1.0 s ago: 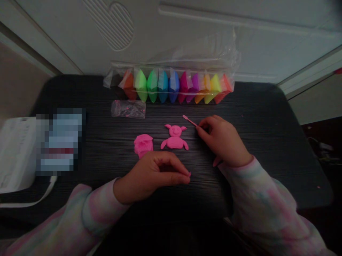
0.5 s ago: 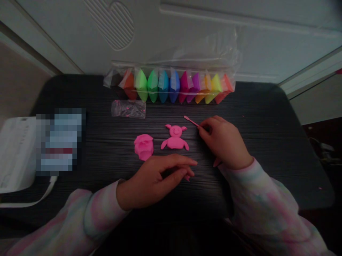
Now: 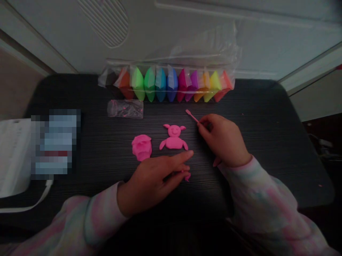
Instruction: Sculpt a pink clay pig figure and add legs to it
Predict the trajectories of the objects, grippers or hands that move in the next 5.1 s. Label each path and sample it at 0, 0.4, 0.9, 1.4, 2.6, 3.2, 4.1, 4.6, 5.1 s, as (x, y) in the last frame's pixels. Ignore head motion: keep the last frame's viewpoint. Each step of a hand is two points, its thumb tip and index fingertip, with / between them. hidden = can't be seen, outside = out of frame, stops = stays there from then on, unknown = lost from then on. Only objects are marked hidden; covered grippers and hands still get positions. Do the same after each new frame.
tiny pink clay bit: hidden (183, 169) (182, 170) hidden hidden (183, 170) (181, 154) (181, 154) (192, 153)
left hand: (185, 175)/(192, 157) (185, 174)/(185, 171) (188, 177)/(183, 172) (189, 178)/(187, 177) (188, 179)/(187, 175) (188, 175)/(188, 170) (179, 157)/(185, 163) (181, 161)/(182, 160) (186, 176)/(194, 175)
right hand: (200, 126)/(200, 125) (200, 125)/(199, 125) (204, 127)/(201, 116) (231, 107)/(227, 101) (200, 173)/(194, 163) (201, 173)/(194, 164) (185, 162)/(182, 158) (183, 163)/(178, 163) (194, 156)/(190, 154)

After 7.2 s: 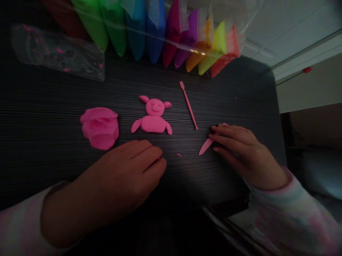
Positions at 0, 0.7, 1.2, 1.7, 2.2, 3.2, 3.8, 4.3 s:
pink plastic clay knife: (211, 140) (207, 148) (190, 149) (189, 150) (189, 150) (190, 150) (219, 143) (204, 136)
right hand: (217, 150)/(209, 140) (206, 152)/(199, 148) (196, 149)/(186, 151) (198, 148)/(186, 150) (197, 148)/(185, 151) (201, 149)/(189, 150) (208, 152)/(204, 145) (186, 161)/(179, 160)

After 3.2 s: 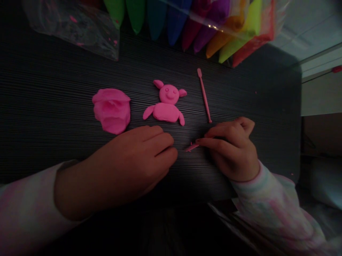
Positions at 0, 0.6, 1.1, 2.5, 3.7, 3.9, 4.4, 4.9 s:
pink plastic clay knife: (201, 143) (233, 138) (217, 130) stops
left hand: (169, 162)/(170, 160) (168, 160)/(173, 154) (168, 161)/(172, 155) (173, 155)/(178, 152) stops
right hand: (212, 142)/(200, 143) (219, 147)/(216, 139) (195, 154)/(187, 152) (219, 137)/(227, 121) (234, 145)/(232, 124) (233, 154)/(239, 129) unknown

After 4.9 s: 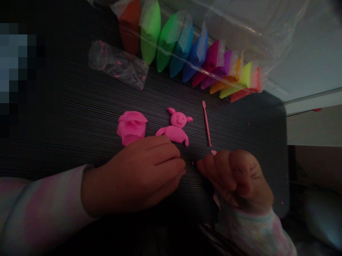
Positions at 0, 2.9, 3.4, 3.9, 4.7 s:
tiny pink clay bit: hidden hidden hidden (188, 122) (180, 123)
right hand: (235, 198)/(244, 188) (182, 127)/(179, 121) (197, 125)/(189, 115) (193, 129)/(187, 125) (187, 128)/(182, 125)

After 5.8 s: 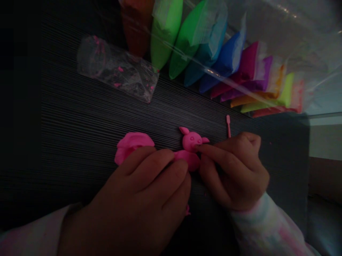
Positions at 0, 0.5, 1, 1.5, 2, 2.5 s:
tiny pink clay bit: hidden hidden (210, 203) (206, 190) (261, 215) hidden
left hand: (181, 197)/(188, 184) (181, 199)/(185, 187) (184, 192)/(185, 181) (185, 189)/(189, 179) (176, 178)/(178, 164) (185, 180)/(184, 163)

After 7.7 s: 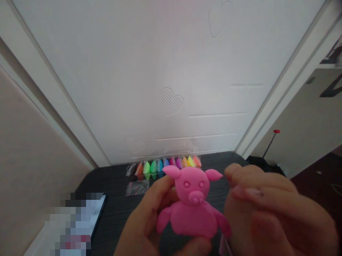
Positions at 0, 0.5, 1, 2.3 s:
pink clay pig figure: hidden (196, 198) hidden (192, 188)
right hand: (249, 216)/(251, 196) (217, 199)/(209, 150) (217, 191)/(224, 150) (219, 181)/(210, 171)

